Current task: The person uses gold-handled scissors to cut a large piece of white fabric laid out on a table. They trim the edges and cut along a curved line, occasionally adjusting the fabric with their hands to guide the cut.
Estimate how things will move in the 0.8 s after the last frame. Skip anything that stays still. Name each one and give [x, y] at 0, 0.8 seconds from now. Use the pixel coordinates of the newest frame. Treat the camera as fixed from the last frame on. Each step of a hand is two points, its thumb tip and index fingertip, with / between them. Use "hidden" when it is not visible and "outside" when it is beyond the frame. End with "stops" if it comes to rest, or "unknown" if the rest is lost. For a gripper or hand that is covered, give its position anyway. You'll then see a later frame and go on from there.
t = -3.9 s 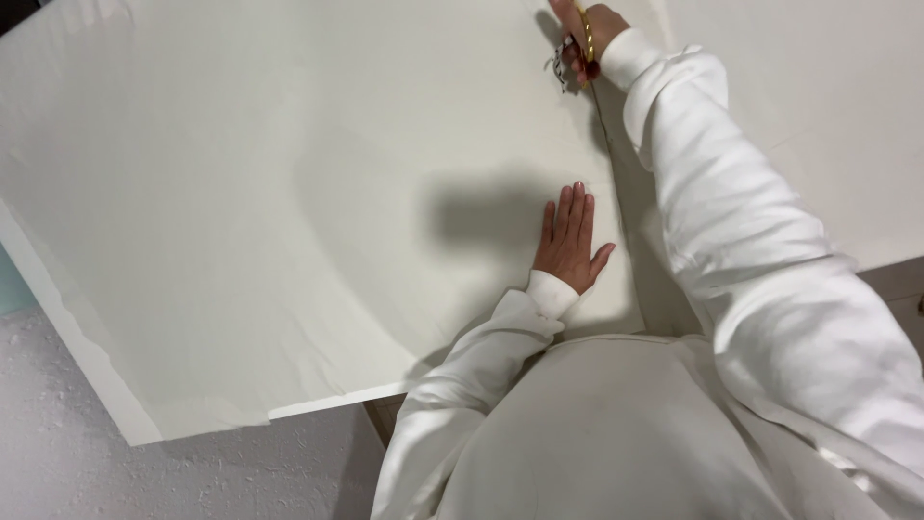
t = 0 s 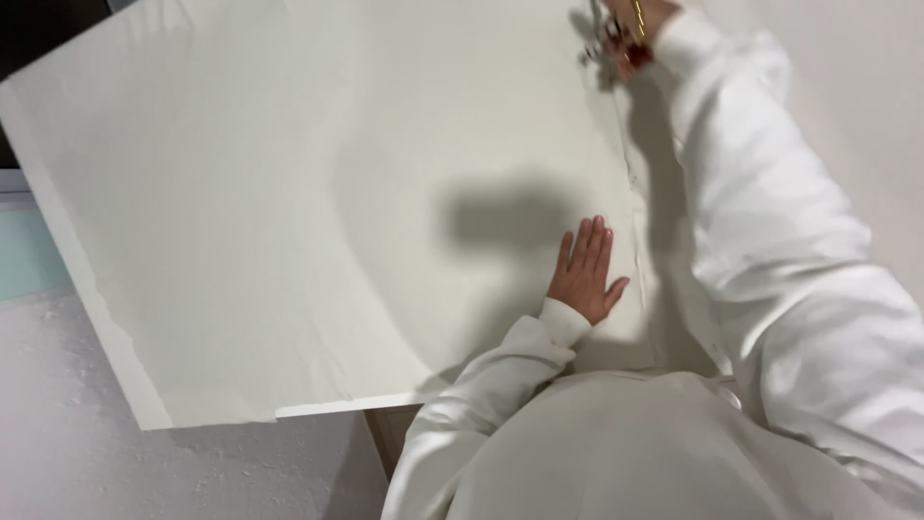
left hand: [627, 278]/[606, 229] [615, 391]/[638, 369]

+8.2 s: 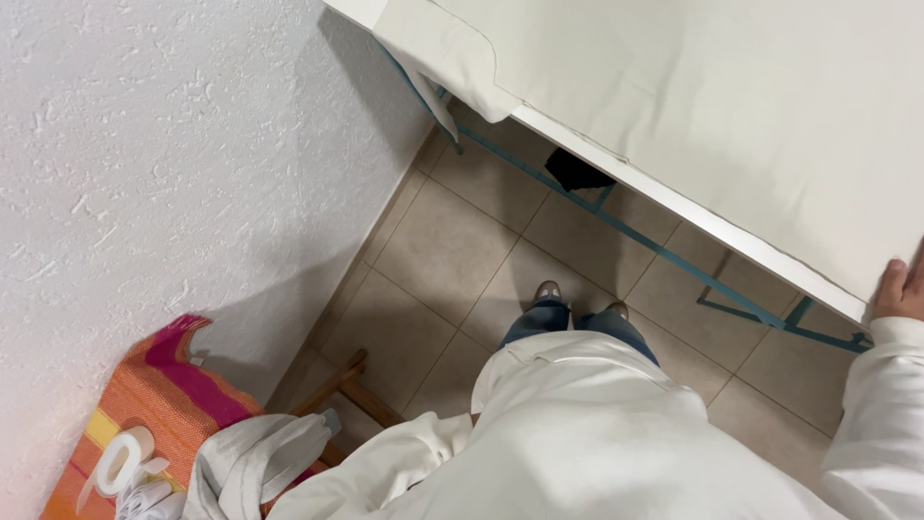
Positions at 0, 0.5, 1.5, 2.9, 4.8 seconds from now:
right hand: [897, 258]/[913, 242] [899, 260]/outside [896, 255]/[912, 238] [896, 259]/[920, 239] [918, 252]/outside

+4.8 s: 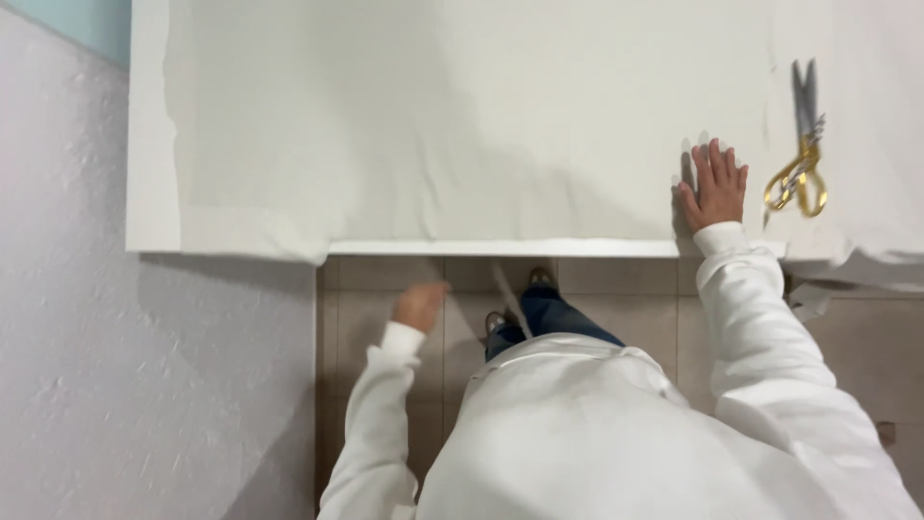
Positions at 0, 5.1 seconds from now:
left hand: [434, 273]/[438, 268] [286, 219]/[257, 203]
right hand: [677, 188]/[693, 148] [657, 141]/[672, 130]

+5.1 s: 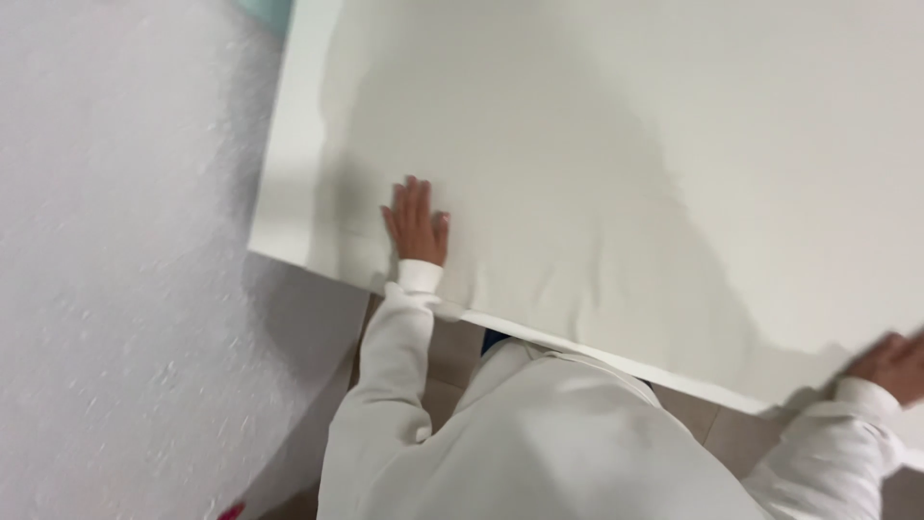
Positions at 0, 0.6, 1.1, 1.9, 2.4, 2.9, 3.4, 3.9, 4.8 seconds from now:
gold-handled scissors: hidden outside outside outside [690, 206] [664, 198] [598, 261] stops
large white fabric: [606, 159] [606, 159] [606, 159] [658, 217] [558, 165] [550, 161] [559, 147] [563, 143] [575, 137]
left hand: [445, 212]/[423, 182] [565, 274]/[551, 236] [615, 295]/[610, 262] [505, 290]/[492, 266] [419, 255]/[419, 237] [413, 251]/[404, 229] [426, 255]/[412, 233] [402, 257]/[399, 240] [393, 247]/[391, 242]
right hand: [898, 334]/[921, 328] [898, 401]/[909, 406] [918, 428]/outside outside [691, 227]/[719, 230] [651, 218]/[685, 184] [431, 257]/[417, 223] [461, 244]/[447, 235] [477, 231]/[469, 234]

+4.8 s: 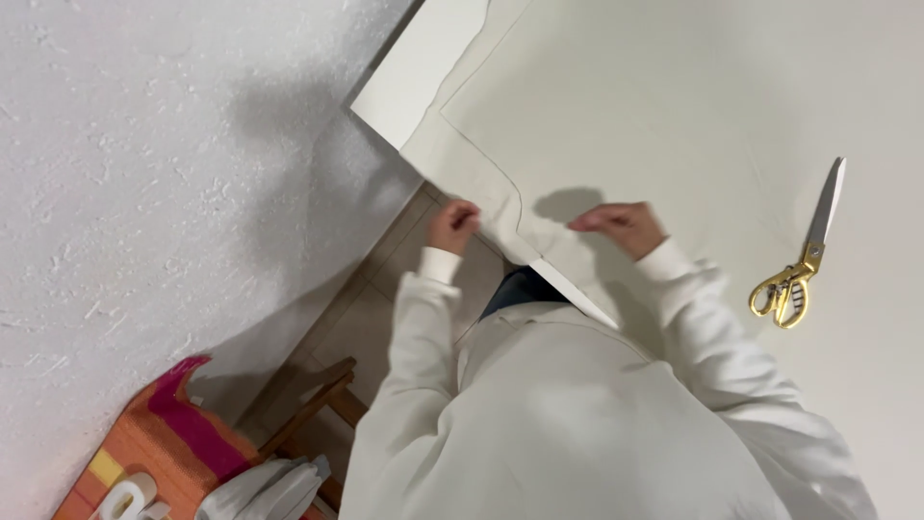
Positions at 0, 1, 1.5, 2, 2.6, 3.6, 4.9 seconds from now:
gold-handled scissors: [811, 254] [811, 254] [811, 254] [806, 243] hidden [601, 341] [555, 267]
large white fabric: [686, 159] [693, 142] [662, 240] [662, 240] [662, 240] [627, 234] [676, 220]
left hand: [477, 219]/[476, 213] [474, 5]/[473, 1] [574, 77]/[574, 40] [519, 172]/[511, 136] [522, 201]/[519, 164] [492, 247]/[505, 248] [522, 253]/[529, 248]

